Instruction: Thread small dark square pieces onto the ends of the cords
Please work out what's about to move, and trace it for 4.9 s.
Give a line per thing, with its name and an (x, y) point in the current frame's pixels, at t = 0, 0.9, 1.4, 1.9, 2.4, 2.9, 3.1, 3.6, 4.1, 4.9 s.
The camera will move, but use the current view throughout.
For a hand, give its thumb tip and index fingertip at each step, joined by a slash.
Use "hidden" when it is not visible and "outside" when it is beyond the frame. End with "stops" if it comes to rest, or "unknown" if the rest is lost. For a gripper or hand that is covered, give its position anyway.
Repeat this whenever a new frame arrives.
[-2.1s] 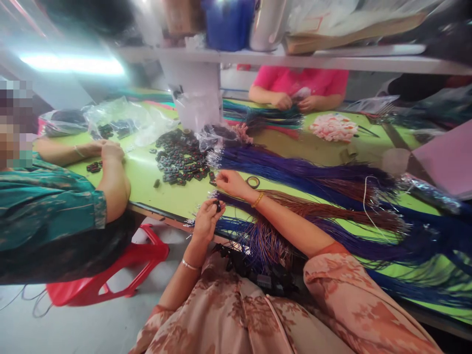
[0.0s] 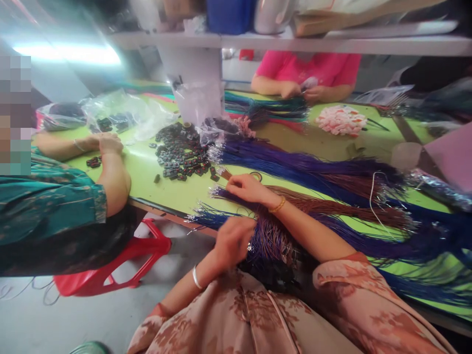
small dark square connector: (215, 178) (212, 174) (187, 181) (180, 195) (209, 207) (210, 208) (210, 208) (213, 209) (215, 204) (217, 205)
blue cord: hidden (217, 207) (217, 206) (216, 199) (215, 206) (215, 206) (216, 206) (216, 208) (224, 213) hidden
purple cord: hidden hidden hidden hidden hidden hidden hidden hidden (228, 193) (222, 203)
left hand: (251, 233)/(258, 225) (214, 178)/(214, 174) (190, 185)/(186, 175) (180, 196)/(178, 187) (209, 205)/(210, 198) (209, 206)/(210, 198) (210, 207)/(210, 197) (215, 207)/(212, 201) (216, 205)/(215, 199) (216, 203)/(215, 197)
right hand: (228, 190)/(228, 194) (219, 209)/(219, 209) (220, 209)/(220, 209) (221, 203)/(219, 203) (217, 208)/(219, 209) (218, 209)/(221, 212) (217, 208)/(222, 212) (217, 211)/(218, 214) (229, 193)/(231, 194) (223, 202)/(226, 206)

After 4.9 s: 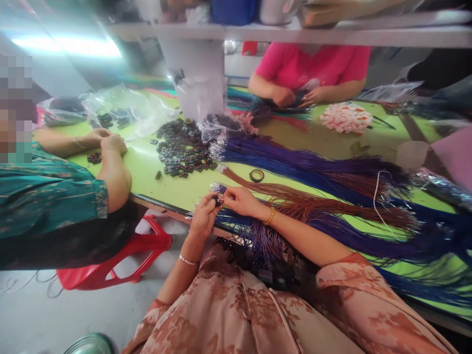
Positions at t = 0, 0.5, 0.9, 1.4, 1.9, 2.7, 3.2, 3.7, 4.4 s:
brown cord: hidden hidden hidden hidden (236, 181) (225, 192) (226, 198) (225, 200) hidden
left hand: (217, 200)/(216, 194) (217, 201)/(216, 194) (222, 202)/(219, 196) (221, 202)/(218, 197) (222, 200)/(219, 195) (221, 199)/(219, 195) (220, 199)/(219, 195) (225, 202)/(222, 197) (254, 234)/(258, 225)
right hand: (224, 199)/(228, 204) (224, 201)/(228, 205) (221, 203)/(224, 205) (225, 199)/(226, 202) (238, 188)/(239, 188) (227, 193)/(228, 197) (227, 199)/(231, 203) (226, 201)/(228, 202) (227, 193)/(228, 198)

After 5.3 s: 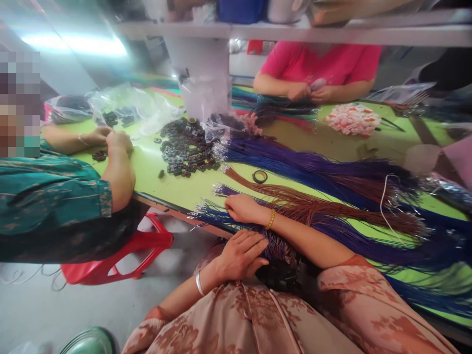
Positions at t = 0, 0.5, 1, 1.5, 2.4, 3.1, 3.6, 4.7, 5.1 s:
small dark square connector: (161, 174) (161, 174) (161, 174) (161, 175) (209, 203) (212, 205) (212, 205) (211, 207) (217, 203)
blue cord: (226, 206) (220, 199) (217, 197) (217, 197) (216, 204) (216, 204) (215, 204) (221, 213) (227, 211)
left hand: (267, 265)/(271, 244) (273, 268)/(270, 247) (210, 213)/(214, 203) (165, 176)/(164, 173) (210, 203)/(210, 195) (213, 205)/(213, 197) (211, 204)/(211, 198) (213, 209)/(212, 201) (218, 204)/(218, 197)
right hand: (229, 209)/(230, 211) (223, 200)/(221, 202) (220, 197)/(220, 195) (218, 198)/(220, 198) (219, 206)/(219, 207) (218, 208)/(218, 209) (218, 207)/(217, 208) (228, 195)/(228, 198) (229, 195)/(229, 193)

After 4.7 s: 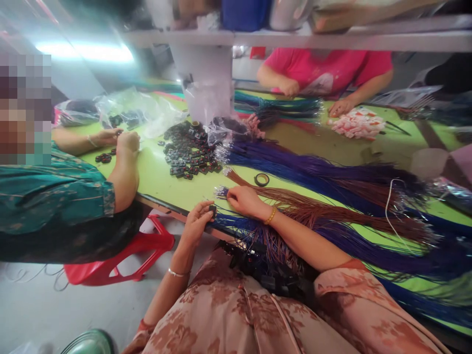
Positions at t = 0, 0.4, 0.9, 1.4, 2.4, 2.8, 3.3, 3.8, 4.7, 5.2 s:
small dark square connector: (212, 209) (218, 205) (218, 203) (219, 204) (222, 205) (222, 202) (223, 201) stops
brown cord: hidden hidden hidden hidden hidden (235, 178) (243, 171) (224, 174) (230, 198) (229, 199)
left hand: (215, 211)/(214, 203) (220, 206)/(219, 199) (220, 205)/(217, 198) (219, 205)/(218, 197) (222, 205)/(219, 199) (223, 202)/(220, 196) stops
right hand: (230, 198)/(229, 201) (231, 197)/(231, 196) (225, 196)/(226, 198) (226, 207)/(228, 209) (227, 207)/(228, 210) (236, 183)/(235, 186) (244, 172)/(244, 173) (225, 177)/(224, 180) (229, 201)/(233, 205) (231, 202)/(232, 205)

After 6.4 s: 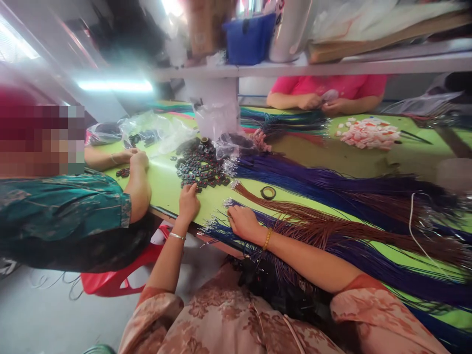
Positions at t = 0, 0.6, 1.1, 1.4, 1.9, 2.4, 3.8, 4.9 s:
small dark square connector: (198, 189) (196, 198) (214, 209) (221, 213) (222, 215) (225, 214) (220, 220) (229, 221)
blue cord: (229, 213) (229, 210) (223, 207) (226, 211) (227, 214) (228, 214) (231, 228) hidden
purple cord: hidden hidden hidden hidden hidden hidden (228, 211) (231, 220)
left hand: (197, 193)/(201, 185) (196, 198)/(199, 193) (213, 207)/(214, 200) (220, 210)/(223, 204) (222, 212)/(225, 207) (225, 213)/(223, 209) (221, 220)/(221, 215) (228, 220)/(226, 215)
right hand: (230, 218)/(231, 217) (231, 214)/(231, 215) (223, 208)/(225, 209) (229, 215)/(230, 217) (231, 218)/(230, 218) (229, 216)/(230, 218) (228, 213)/(229, 216) (232, 222)/(233, 225)

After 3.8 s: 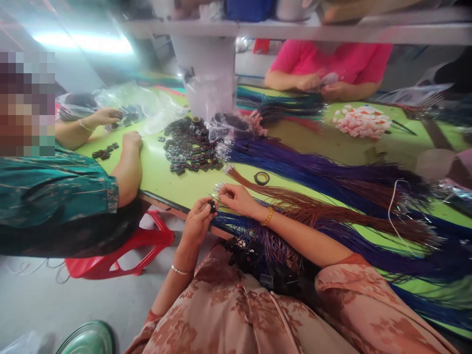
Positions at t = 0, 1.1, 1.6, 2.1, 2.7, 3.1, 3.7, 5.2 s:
small dark square connector: (212, 206) (220, 207) (221, 205) (224, 201) (224, 203) (223, 202) (223, 202) hidden
purple cord: (220, 196) (223, 206) (225, 203) (235, 204) (235, 206) (234, 206) hidden hidden
brown cord: hidden hidden hidden (242, 176) (230, 172) (222, 184) (230, 199) hidden
left hand: (212, 205)/(212, 200) (220, 205)/(218, 200) (222, 204)/(218, 200) (223, 199)/(221, 196) (224, 200)/(221, 196) (223, 201)/(221, 197) (222, 201)/(220, 196) (298, 291)/(295, 266)
right hand: (220, 198)/(221, 201) (224, 207)/(225, 210) (227, 199)/(227, 202) (244, 178)/(244, 179) (233, 172)/(232, 174) (223, 182)/(224, 186) (229, 202)/(233, 206) (222, 202)/(224, 204)

